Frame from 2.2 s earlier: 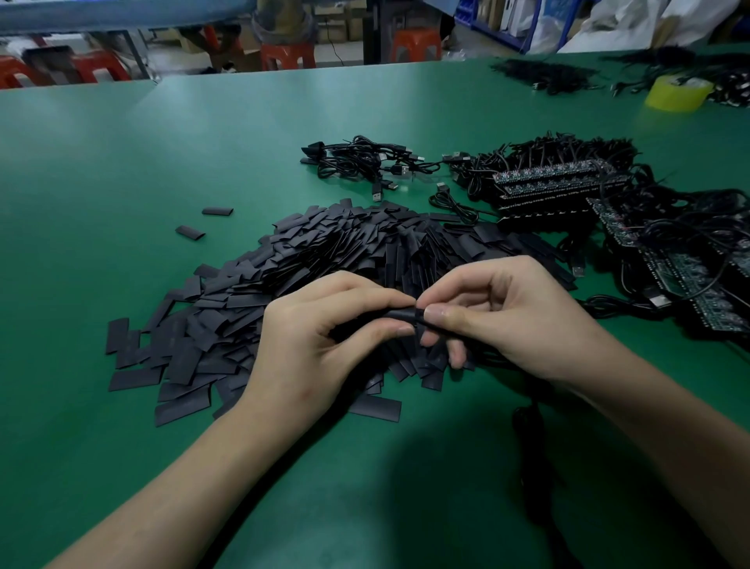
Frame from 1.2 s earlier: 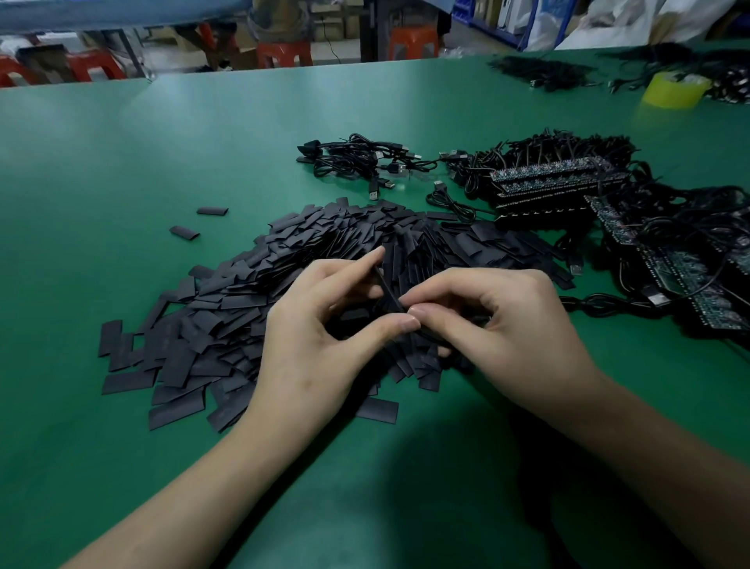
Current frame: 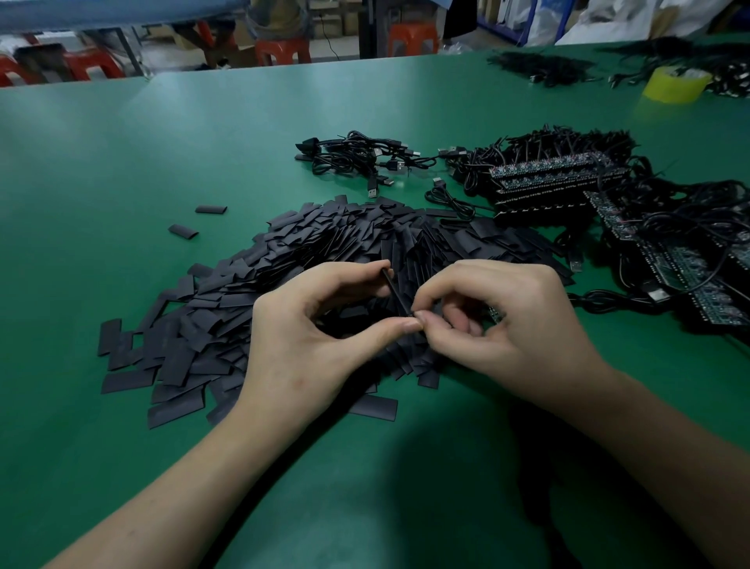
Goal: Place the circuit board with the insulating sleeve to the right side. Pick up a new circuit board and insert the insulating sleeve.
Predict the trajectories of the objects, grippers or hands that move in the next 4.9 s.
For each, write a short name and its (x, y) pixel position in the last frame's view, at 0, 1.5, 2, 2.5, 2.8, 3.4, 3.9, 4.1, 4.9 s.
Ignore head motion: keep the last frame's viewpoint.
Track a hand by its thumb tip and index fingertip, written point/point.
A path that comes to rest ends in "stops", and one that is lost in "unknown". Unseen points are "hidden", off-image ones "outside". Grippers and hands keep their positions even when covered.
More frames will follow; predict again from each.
small circuit board with black USB cable: (411, 316) (343, 93) (340, 143) (340, 143) (340, 143) hidden hidden hidden hidden
black insulating sleeve: (397, 293) (309, 110) hidden hidden hidden hidden hidden hidden hidden
small circuit board with black USB cable: (495, 314) (495, 314) (495, 314) (496, 322) (506, 277) (432, 258) (410, 285) stops
black insulating sleeve: hidden hidden hidden hidden hidden (395, 304) (403, 319) (389, 314) (391, 314)
left hand: (410, 319)/(383, 263) (408, 312)/(398, 286) (384, 297)/(386, 282) (435, 341)/(415, 321) (451, 362)/(442, 335) (385, 316)/(391, 285) (410, 326)/(410, 298) (396, 311)/(399, 299) (401, 319)/(397, 291)
right hand: (425, 311)/(422, 314) (342, 94)/(348, 95) (369, 171)/(371, 168) (480, 329)/(513, 331) (510, 292)/(520, 293) (444, 276)/(422, 265) (418, 303)/(403, 296) (419, 302)/(410, 290) (421, 310)/(412, 289)

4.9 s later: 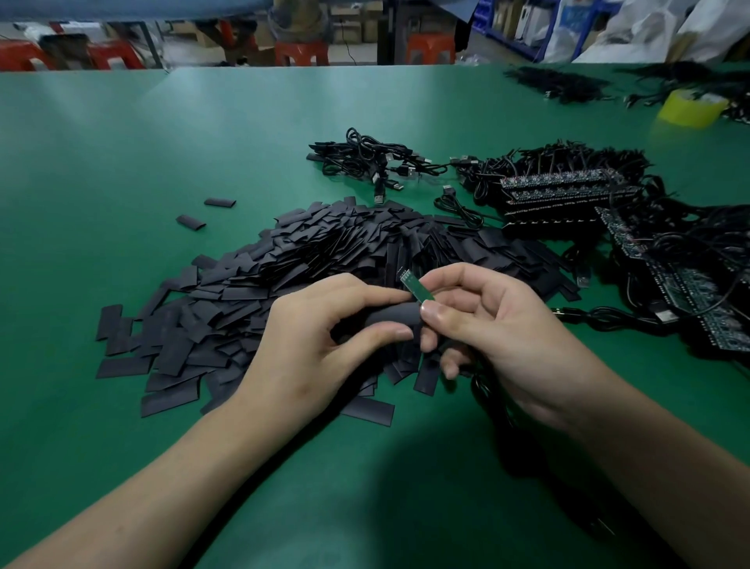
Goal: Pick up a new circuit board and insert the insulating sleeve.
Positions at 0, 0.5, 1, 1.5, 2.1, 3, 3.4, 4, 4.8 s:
small circuit board with black USB cable: (416, 287) (419, 289) (411, 303) (410, 314) (418, 317) (425, 332) (418, 315) stops
black insulating sleeve: (394, 317) (369, 292) (372, 302) (377, 311) (389, 314) (393, 331) (381, 313) (387, 322) (384, 316)
left hand: (403, 322)/(401, 294) (374, 296)/(379, 274) (380, 304)/(385, 283) (383, 306)/(393, 309) (401, 319)/(402, 293) (408, 341)/(410, 314) (400, 323)/(399, 295) (406, 331)/(405, 303) (403, 324)/(400, 298)
right hand: (424, 315)/(416, 293) (431, 304)/(424, 291) (425, 317)/(416, 306) (425, 319)/(412, 319) (429, 311)/(429, 338) (423, 322)/(432, 351) (431, 318)/(430, 319) (424, 325)/(422, 327) (433, 319)/(431, 322)

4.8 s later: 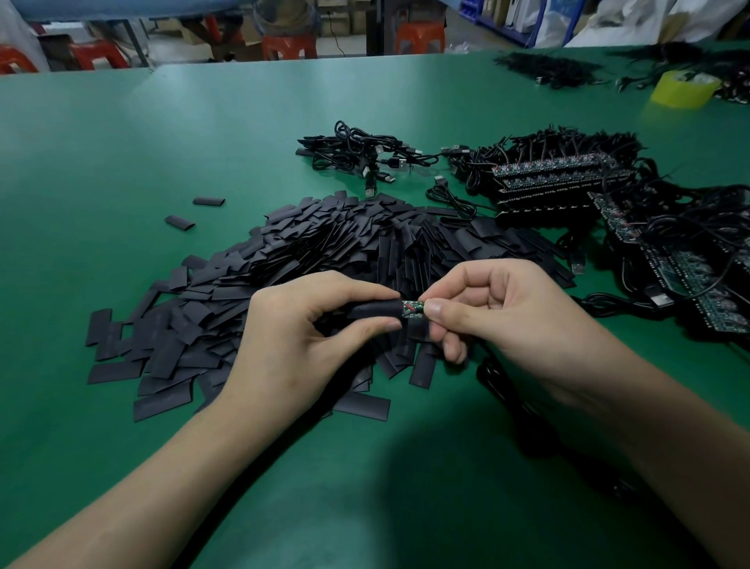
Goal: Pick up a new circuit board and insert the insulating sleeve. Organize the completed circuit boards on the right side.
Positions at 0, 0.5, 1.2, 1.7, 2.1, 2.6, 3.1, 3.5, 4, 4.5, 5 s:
small circuit board with black USB cable: (412, 309) (414, 316) (413, 308) (416, 305) (410, 300) (407, 299) (394, 296) (374, 286) (419, 151) (331, 114) (327, 115)
black insulating sleeve: (376, 310) (382, 318) (378, 310) (385, 302) (386, 277) (387, 275) (373, 266) (347, 244) (368, 127) (296, 115) (295, 129)
left hand: (395, 317)/(392, 291) (402, 329)/(400, 299) (395, 320)/(394, 290) (402, 312)/(395, 276) (391, 297)/(366, 256) (395, 300)/(375, 254) (379, 289)/(361, 245) (359, 269)/(330, 227) (363, 282)/(356, 235) (390, 308)/(396, 266) (389, 296)/(396, 275)
right hand: (427, 311)/(424, 314) (420, 321)/(418, 322) (424, 314)/(421, 322) (421, 311)/(417, 318) (415, 308)/(412, 297) (412, 308)/(407, 298) (405, 328)/(395, 301) (402, 359)/(402, 351) (447, 187)/(448, 194) (329, 97)/(330, 92) (415, 232)/(409, 220)

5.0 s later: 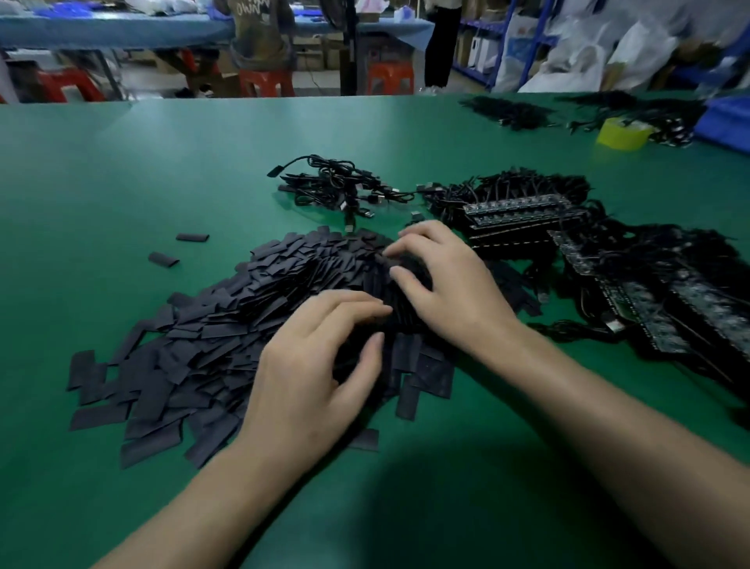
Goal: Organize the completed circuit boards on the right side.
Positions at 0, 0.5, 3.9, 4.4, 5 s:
circuit board panel with black cables: (513, 203) (513, 203) hidden hidden (531, 251)
left hand: (373, 331)/(379, 311) (468, 227)/(466, 219) unknown
right hand: (394, 268)/(388, 257) (441, 284)/(446, 255) unknown

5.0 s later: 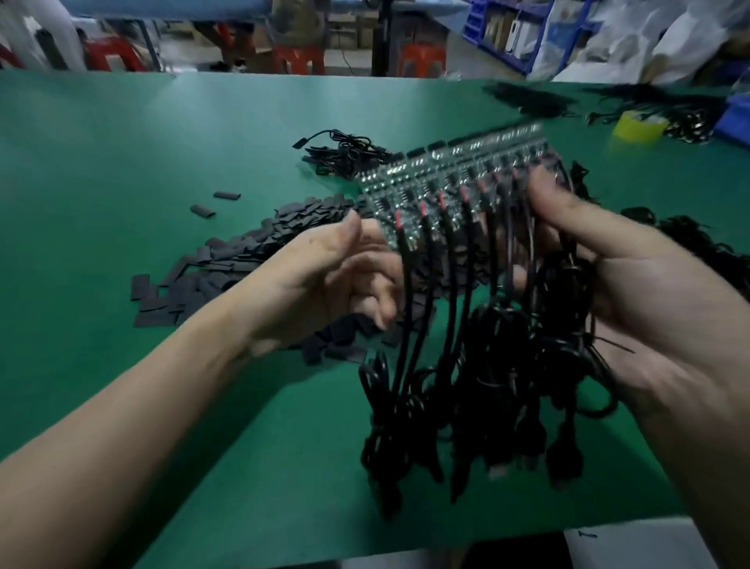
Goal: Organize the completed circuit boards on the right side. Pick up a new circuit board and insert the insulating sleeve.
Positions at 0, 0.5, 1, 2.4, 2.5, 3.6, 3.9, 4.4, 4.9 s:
circuit board panel with black cables: (457, 182) (409, 262) (382, 269) (414, 293) (375, 296) stops
small circuit board with black USB cable: hidden hidden (352, 273) (347, 256) (348, 255) (380, 223) (365, 250) (377, 232) (358, 268)
black insulating sleeve: hidden hidden hidden hidden hidden (353, 283) (346, 277) (338, 265) (333, 267)
left hand: (371, 210)/(388, 254) (362, 256)/(361, 276) (351, 272)/(352, 276) (341, 259)/(341, 257) (343, 257)/(341, 255) (340, 285)/(343, 284) (339, 272)/(346, 266) (338, 271)/(337, 251) (333, 269)/(332, 253)
right hand: (537, 185)/(491, 206) (439, 270)/(449, 292) (357, 266)/(361, 276) (388, 273)/(383, 272) (361, 269)/(355, 271) (384, 233)/(395, 254) (358, 274)/(367, 285) (385, 231)/(385, 265) (365, 267)/(385, 296)

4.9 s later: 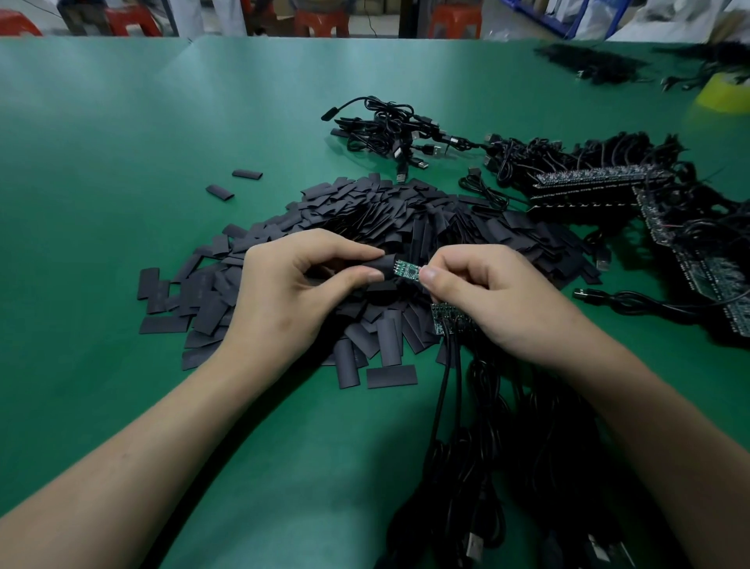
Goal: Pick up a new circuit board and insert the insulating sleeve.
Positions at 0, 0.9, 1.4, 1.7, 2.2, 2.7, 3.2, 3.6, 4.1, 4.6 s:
small circuit board with black USB cable: (409, 271) (413, 295) (407, 274) (409, 271) (409, 272) (416, 274) (414, 263) (409, 269) (406, 273) (410, 278)
black insulating sleeve: (376, 267) (395, 295) (375, 272) (377, 270) (381, 271) (389, 271) (384, 245) (386, 248) (389, 252) (396, 255)
left hand: (376, 270)/(376, 250) (390, 300)/(393, 275) (386, 280)/(388, 256) (388, 272)/(392, 255) (391, 276)/(400, 255) (388, 272)/(393, 249) (383, 254)/(365, 225) (386, 261)/(370, 229) (406, 276)/(384, 226) (413, 278)/(393, 233)
right hand: (418, 270)/(444, 308) (412, 292)/(432, 321) (421, 272)/(417, 267) (425, 266)/(420, 261) (421, 270)/(418, 265) (422, 277)/(415, 277) (421, 266)/(408, 257) (417, 270)/(401, 256) (414, 273)/(401, 267) (419, 275)/(412, 270)

